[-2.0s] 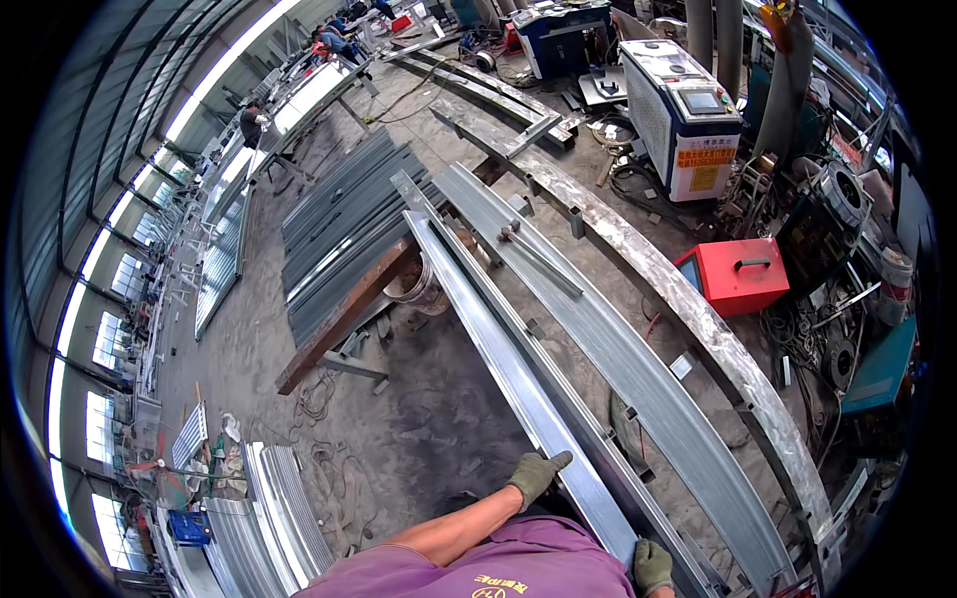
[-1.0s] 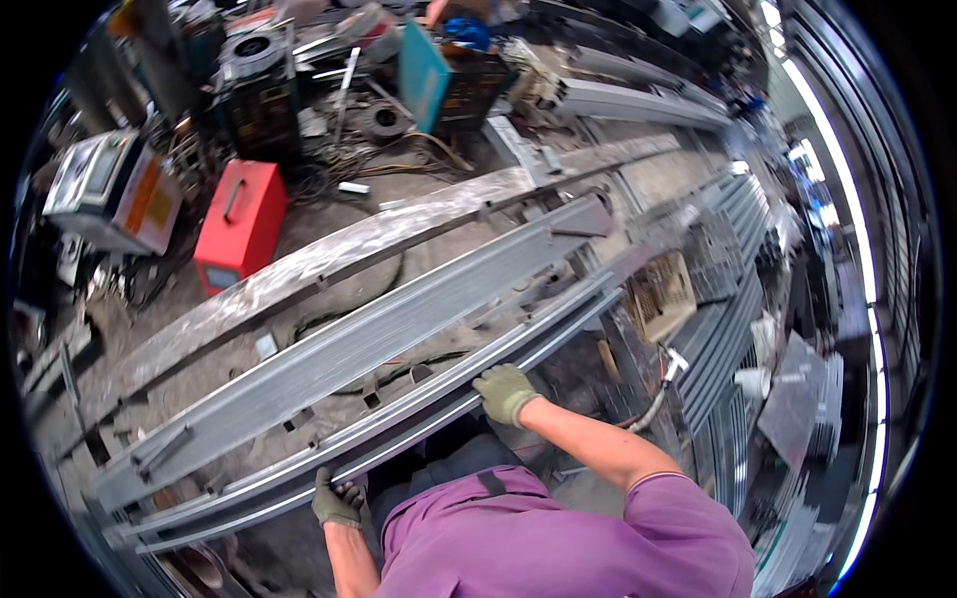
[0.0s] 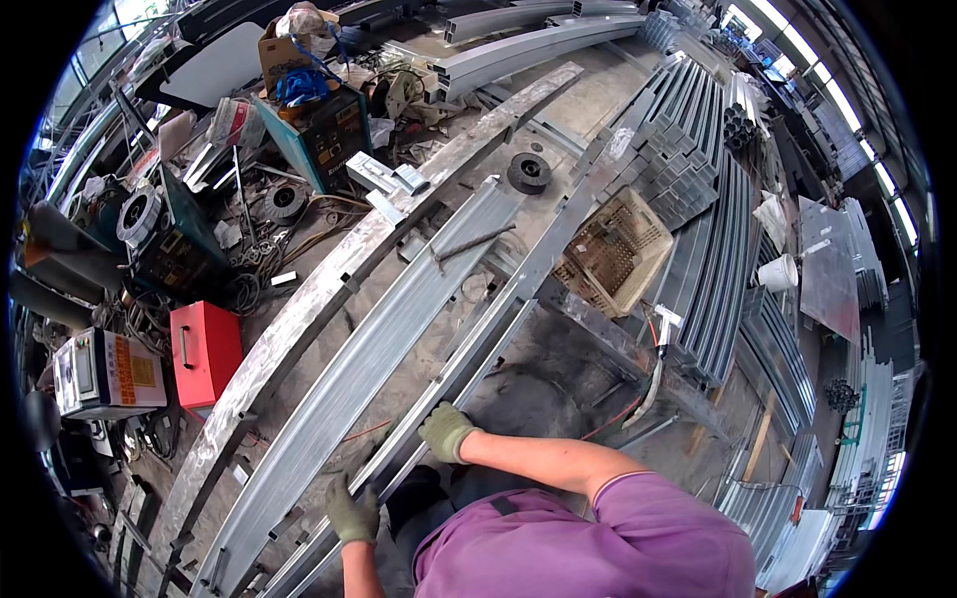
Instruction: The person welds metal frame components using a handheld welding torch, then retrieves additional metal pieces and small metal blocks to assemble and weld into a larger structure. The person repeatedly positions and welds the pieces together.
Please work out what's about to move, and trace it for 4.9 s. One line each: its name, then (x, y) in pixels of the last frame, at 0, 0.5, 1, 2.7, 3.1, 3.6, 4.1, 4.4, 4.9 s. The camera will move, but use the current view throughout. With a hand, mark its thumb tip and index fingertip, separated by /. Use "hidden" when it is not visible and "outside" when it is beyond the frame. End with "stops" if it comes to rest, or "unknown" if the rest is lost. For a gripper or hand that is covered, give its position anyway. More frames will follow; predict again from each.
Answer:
long galvanized steel channel: (398, 463) (425, 431) (360, 478) (448, 385) (441, 398) stops
small metal end cap: hidden hidden hidden (609, 223) (602, 227) (604, 234) (606, 231) (598, 236) (612, 268)
left hand: (369, 489)/(343, 474) (419, 436)/(411, 409) (403, 427)/(397, 425) (444, 382)/(434, 378) (442, 390)/(418, 384) (441, 391)/(423, 382) (436, 397)/(416, 385) (434, 389)/(416, 381) (443, 387)/(432, 382)
right hand: (434, 441)/(430, 435) (457, 407)/(453, 395) (451, 401)/(449, 388) (603, 259)/(608, 257) (594, 235)/(604, 227) (589, 252)/(591, 246) (603, 251)/(603, 248) (594, 254)/(596, 249) (608, 279)/(604, 279)

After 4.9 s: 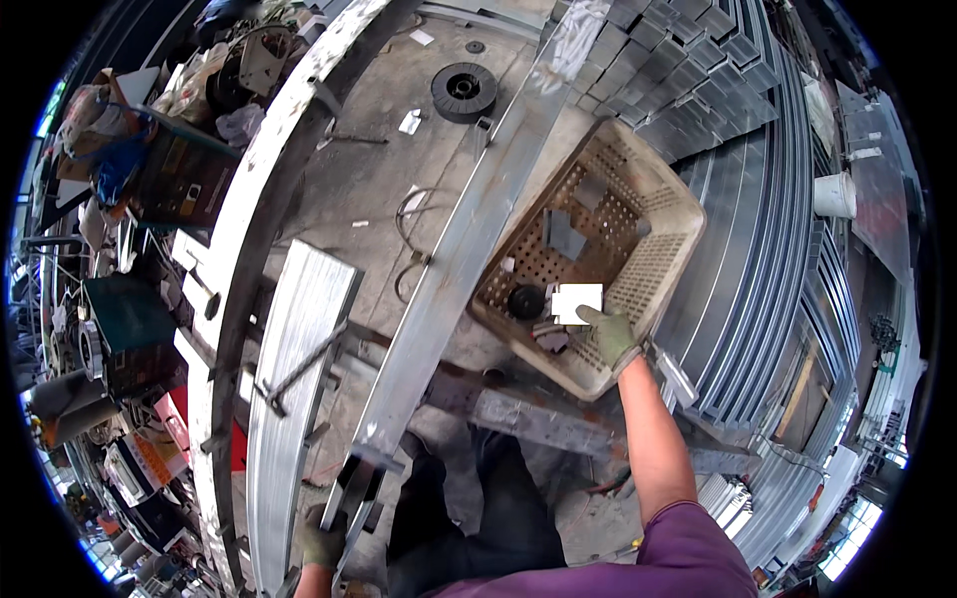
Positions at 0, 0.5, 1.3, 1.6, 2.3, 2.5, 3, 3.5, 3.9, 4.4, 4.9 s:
long galvanized steel channel: (344, 523) (327, 557) (325, 560) (325, 562) (319, 560) (319, 559) (322, 558) (322, 557) (306, 579) (327, 565) (329, 559)
small metal end cap: (577, 303) (419, 476) (359, 483) stops
left hand: (341, 517)/(332, 509) (359, 504)/(342, 490) (363, 508)/(348, 487) (361, 509)/(348, 487) (360, 511)/(348, 493) (359, 511)/(347, 493) (362, 509)/(349, 486) (359, 508)/(346, 481) (352, 525)/(328, 506) (386, 513)/(373, 495) (389, 509)/(375, 492)
right hand: (576, 309)/(572, 302) (456, 464)/(449, 446) (378, 474)/(386, 444) (375, 473)/(384, 438) (375, 481)/(385, 445) (374, 482)/(382, 445) (385, 500)/(375, 445) (382, 493)/(374, 445) (380, 496)/(377, 439) (382, 500)/(379, 436) (383, 496)/(395, 447)

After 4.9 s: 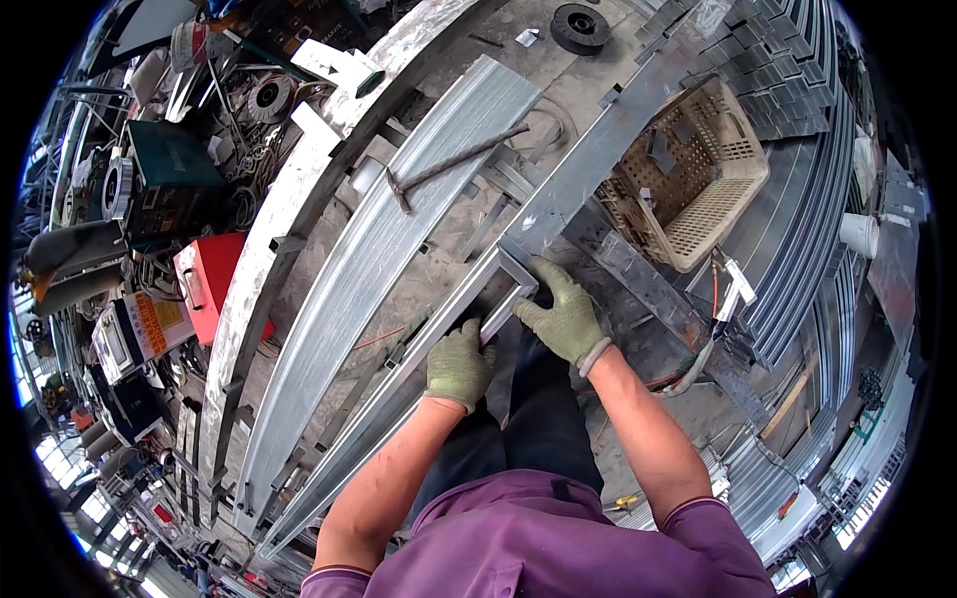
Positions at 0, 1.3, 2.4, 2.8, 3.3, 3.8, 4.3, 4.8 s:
long galvanized steel channel: (392, 410) (395, 403) (394, 394) (394, 402) (385, 414) (365, 428) (380, 412) (381, 415)
left hand: (490, 344)/(476, 322) (494, 340)/(474, 318) (475, 344)/(460, 328) (481, 347)/(469, 330) (483, 356)/(471, 329) (459, 350)/(436, 315) (452, 342)/(443, 321) (454, 348)/(444, 319)
right hand: (511, 309)/(535, 257) (502, 293)/(530, 264) (522, 292)/(518, 271) (526, 288)/(525, 273) (529, 272)/(529, 276) (530, 273)/(530, 265) (534, 276)/(534, 267) (536, 277)/(539, 270)

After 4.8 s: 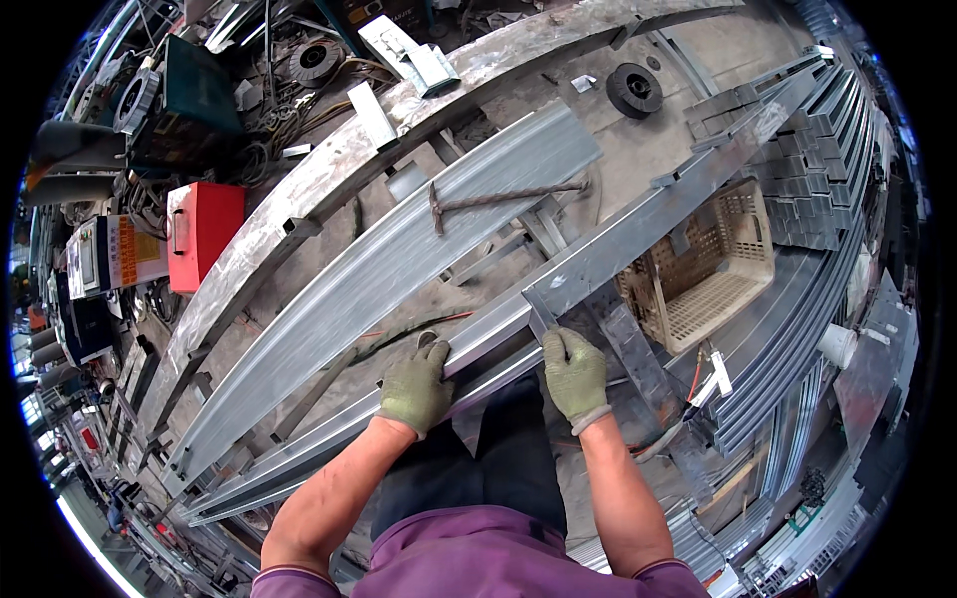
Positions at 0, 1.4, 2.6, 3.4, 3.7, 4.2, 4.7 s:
long galvanized steel channel: (359, 431) (361, 421) (401, 414) (398, 413) (401, 407) (407, 417) (408, 416)
small metal end cap: (540, 324) (534, 323) (533, 310) (519, 309) (517, 308) (512, 319) (518, 320)
left hand: (448, 380)/(445, 349) (450, 391)/(444, 350) (511, 324)/(534, 271) (514, 322)/(524, 282) (505, 317)/(522, 282) (497, 317)/(530, 310) (502, 316)/(532, 307)
right hand: (551, 334)/(552, 327) (532, 343)/(546, 334) (517, 328)/(537, 304) (503, 338)/(537, 316) (496, 342)/(525, 320) (482, 348)/(505, 332) (481, 346)/(493, 352)

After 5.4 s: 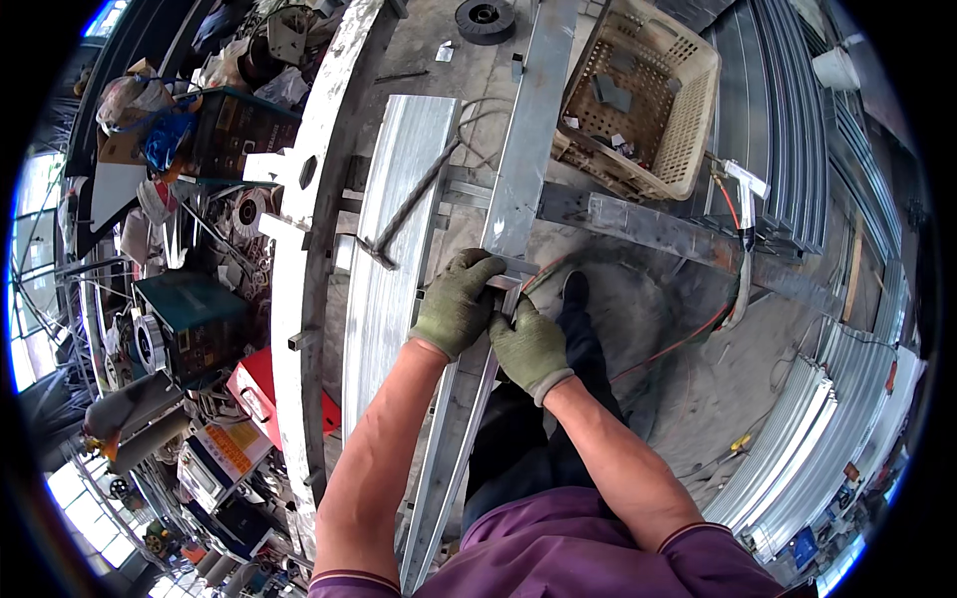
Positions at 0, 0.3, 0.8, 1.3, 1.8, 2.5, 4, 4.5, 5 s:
long galvanized steel channel: (453, 426) (453, 429) (447, 426) (454, 429) (457, 435) (449, 446) (435, 459) (439, 456) (446, 455)
left hand: (490, 290)/(501, 265) (488, 290)/(495, 251) (474, 378)/(437, 353) (483, 390)/(458, 359) (502, 374)/(488, 360) (512, 366)/(490, 347) (493, 332)/(479, 316) (502, 333)/(480, 312) (511, 331)/(485, 315)
right hand: (492, 315)/(513, 311) (498, 316)/(521, 290) (510, 323)/(526, 259) (548, 316)/(542, 261) (541, 303)/(523, 270) (542, 298)/(521, 267) (514, 284)/(506, 257) (519, 286)/(510, 258) (524, 289)/(512, 260)

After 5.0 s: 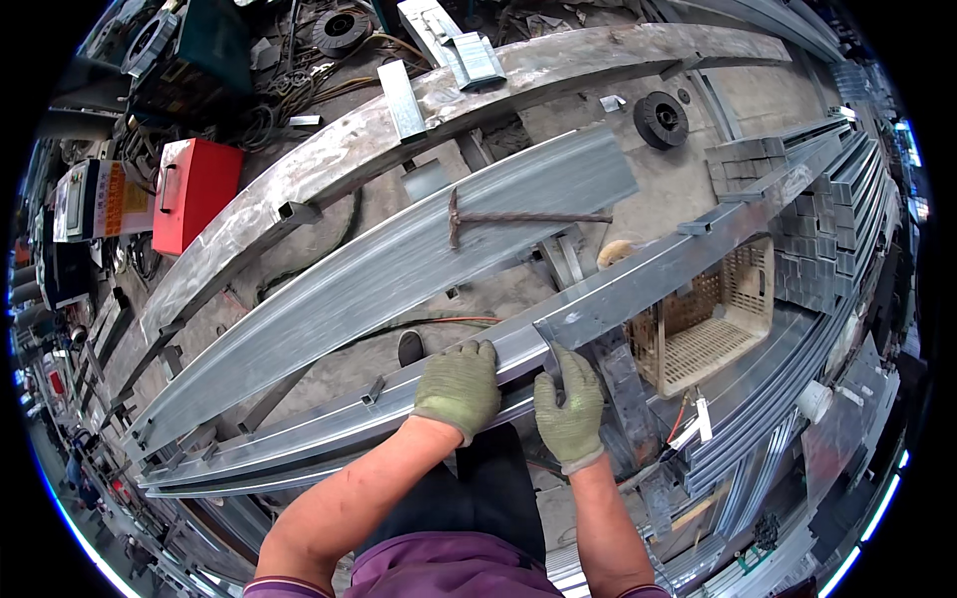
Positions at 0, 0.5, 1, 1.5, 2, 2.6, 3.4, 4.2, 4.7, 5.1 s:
long galvanized steel channel: (344, 441) (365, 430) (355, 429) (357, 430) (352, 429) (340, 437) (380, 424) (375, 426) (396, 421) (403, 421)
left hand: (492, 389)/(481, 355) (485, 393)/(482, 354) (486, 393)/(489, 342) (486, 396)/(489, 348) (487, 392)/(487, 348) (485, 378)/(483, 351) (503, 356)/(492, 335) (506, 368)/(545, 309) (516, 361)/(546, 318) (521, 359)/(546, 318)
right hand: (545, 379)/(557, 349) (533, 382)/(553, 350) (537, 380)/(550, 342) (537, 382)/(549, 344) (535, 377)/(550, 343) (529, 364)/(543, 332) (534, 365)/(549, 321) (554, 364)/(546, 326) (554, 366)/(546, 333) (572, 359)/(557, 338)

